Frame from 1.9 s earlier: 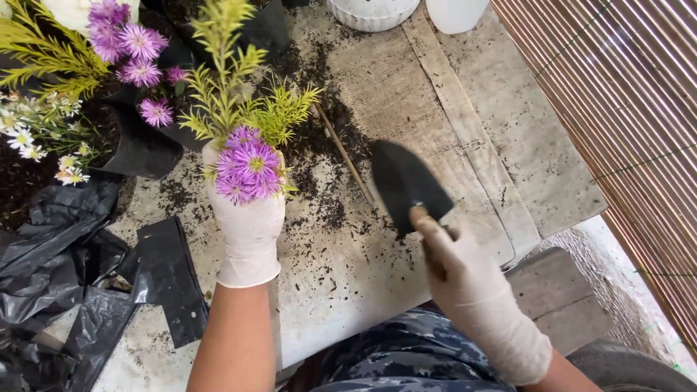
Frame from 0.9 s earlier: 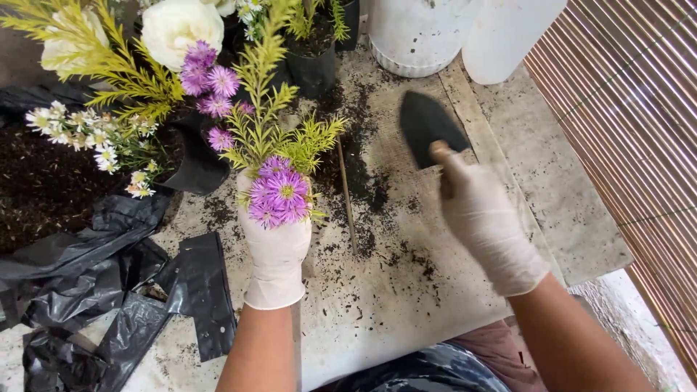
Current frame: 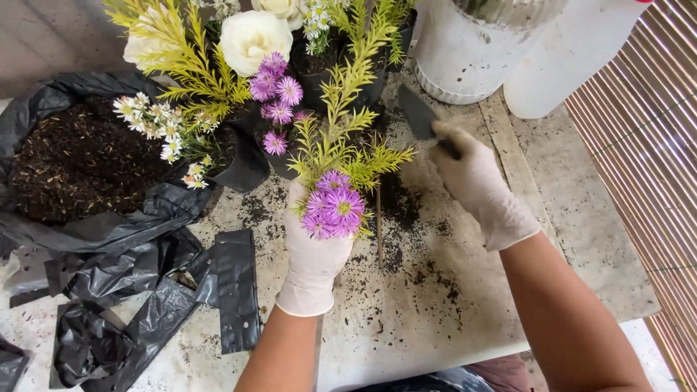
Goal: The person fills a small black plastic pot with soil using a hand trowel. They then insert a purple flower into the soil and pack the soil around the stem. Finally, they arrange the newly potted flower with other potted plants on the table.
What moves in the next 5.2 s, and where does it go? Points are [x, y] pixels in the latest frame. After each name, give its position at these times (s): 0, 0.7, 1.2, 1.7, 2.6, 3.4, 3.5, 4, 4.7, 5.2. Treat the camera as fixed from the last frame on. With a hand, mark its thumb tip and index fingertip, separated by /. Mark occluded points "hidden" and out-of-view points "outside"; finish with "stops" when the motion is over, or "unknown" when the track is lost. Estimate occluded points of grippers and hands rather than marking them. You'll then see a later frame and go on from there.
black hand trowel: [427, 123] [442, 145] [456, 141] [406, 186] [410, 195] [394, 201] [402, 224] [383, 215] [420, 204] [430, 191]
bunch of purple flowers and green sprigs: [333, 188] [339, 193] [332, 193] [336, 193] [298, 189] [279, 187] [269, 186] [271, 183] [280, 185] [286, 197]
thin wooden stick: [379, 223] [379, 223] [379, 223] [379, 223] [370, 175] [380, 174] stops
left hand: [290, 189]/[297, 169] [304, 193]/[310, 171] [310, 193]/[314, 170] [319, 188]/[321, 163] [296, 195]/[278, 159] [246, 181]/[256, 150] [239, 185]/[246, 154] [236, 177]/[253, 150] [250, 188]/[258, 159] [246, 192]/[268, 160]
right hand: [425, 158]/[425, 136] [453, 177]/[453, 148] [453, 178]/[455, 146] [412, 202]/[415, 170] [438, 205]/[456, 211] [418, 211]/[424, 208] [425, 231]/[430, 236] [405, 222]/[412, 219] [445, 208]/[444, 201] [448, 177]/[440, 167]

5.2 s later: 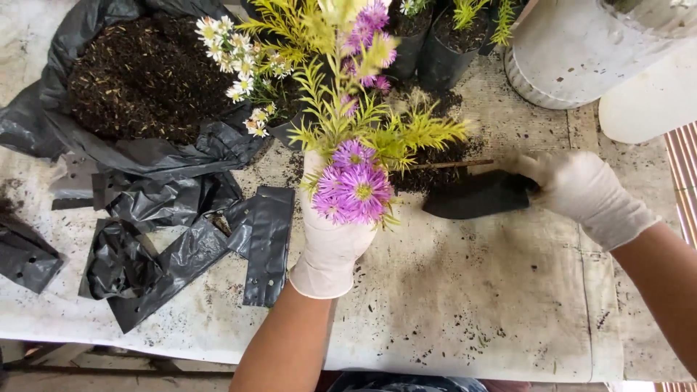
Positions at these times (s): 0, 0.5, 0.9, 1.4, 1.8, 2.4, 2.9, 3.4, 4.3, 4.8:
black hand trowel: [490, 194] [653, 246] [513, 238] [512, 192] [503, 161] [585, 161] [528, 150] [538, 141] [584, 172] [550, 206]
thin wooden stick: [444, 164] [444, 164] [444, 164] [416, 186] [403, 221] stops
left hand: [313, 152]/[344, 123] [325, 160]/[356, 138] [307, 154]/[346, 131] [308, 152]/[342, 127] [312, 154]/[340, 131] [329, 152]/[345, 120] [316, 137]/[342, 110] [318, 143]/[343, 122] [343, 168]/[349, 136] [319, 153]/[344, 126]
right hand: [515, 184]/[510, 172] [649, 245]/[630, 282] [519, 246]/[513, 279] [525, 197]/[516, 223] [510, 165]/[502, 184] [590, 179]/[573, 188] [523, 157]/[513, 188] [530, 149]/[524, 168] [582, 187]/[561, 201] [553, 219]/[536, 246]

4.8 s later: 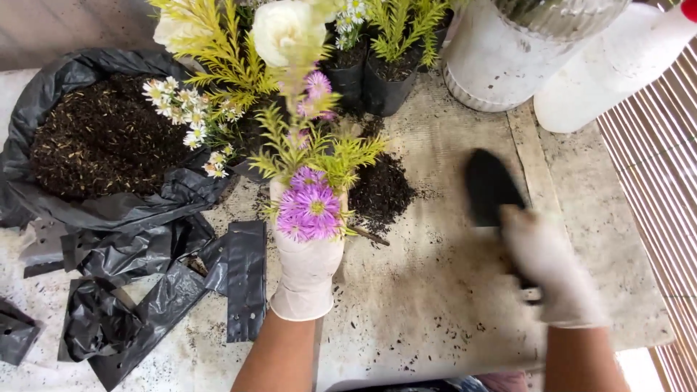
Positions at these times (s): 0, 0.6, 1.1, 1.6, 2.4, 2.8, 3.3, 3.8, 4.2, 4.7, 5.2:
black hand trowel: [498, 201] [445, 173] [441, 239] stops
bunch of purple flowers and green sprigs: [308, 189] [318, 185] [387, 219] [373, 243] stops
black pot with green sprigs: [389, 81] [389, 81] [389, 81] [393, 73] [439, 96] [557, 116] [540, 120] stops
black pot with purple flowers: [313, 109] [313, 109] [313, 109] [313, 109] [313, 109] [313, 109] [313, 109] [313, 109] [313, 109] [303, 131] [330, 110]
left hand: [276, 185]/[296, 156] [292, 179]/[312, 156] [369, 248]/[368, 218] [374, 227]/[321, 138] [352, 197]/[296, 140] [360, 201]/[320, 150] [364, 200]/[337, 152] [363, 203]/[337, 155] [73, 135]/[24, 101] [222, 108]/[214, 84] [235, 108]/[231, 90]
right hand: [501, 213]/[494, 240] [441, 191]/[444, 212] [459, 220]/[466, 204] [379, 115]/[417, 76] [411, 114]/[453, 81] [515, 120]/[573, 104] [502, 142]/[558, 124] [506, 131]/[569, 125] [481, 145]/[507, 126] [306, 180]/[314, 107] [306, 139]/[333, 101]

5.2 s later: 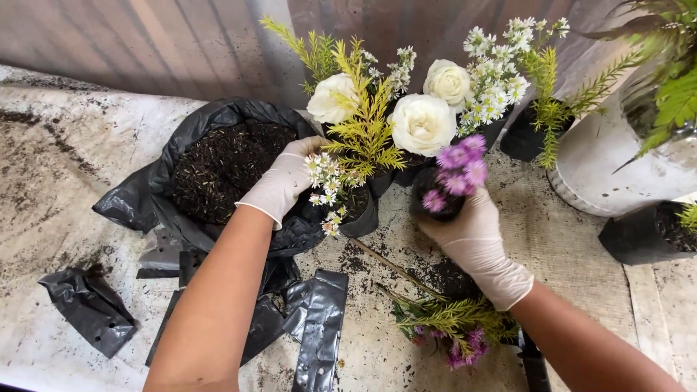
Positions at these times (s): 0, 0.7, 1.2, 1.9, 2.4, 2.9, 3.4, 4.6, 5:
black pot with small white daisies: [352, 207] [348, 205] [343, 204] [335, 198] [326, 199] [315, 202] [335, 193] [349, 189] [344, 187]
black pot with yellow foliage: [372, 163] [372, 163] [378, 172] [376, 180] [372, 183] [371, 181] [468, 263] outside outside
left hand: [338, 163]/[338, 146] [369, 225]/[297, 185] [390, 207]/[348, 190] [360, 220]/[337, 162] [346, 228]/[328, 164] [337, 232]/[309, 168] [366, 218]/[324, 170] [385, 214]/[337, 171] [379, 215]/[329, 177]
right hand: [409, 213]/[439, 181] [407, 250]/[397, 214] [377, 208]/[388, 176] [361, 190]/[394, 162] [356, 202]/[383, 168] [335, 193]/[364, 170] [467, 272]/[503, 246] [686, 277]/outside [678, 285]/outside

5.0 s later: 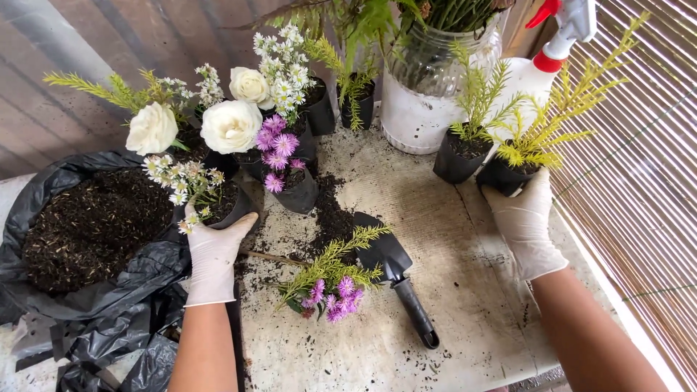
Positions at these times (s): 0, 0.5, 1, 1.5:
black pot with small white daisies: [220, 203] [225, 205] [223, 206] [209, 213]
black pot with yellow foliage: [512, 169] [509, 168] [496, 170] [496, 170]
left hand: [257, 216]/[199, 198] [247, 210]/[243, 210] [218, 209]/[219, 199] [222, 221]/[202, 205]
right hand: [483, 185]/[520, 169] [486, 177]/[522, 170] [477, 203]/[519, 168] [359, 236]/[358, 188]

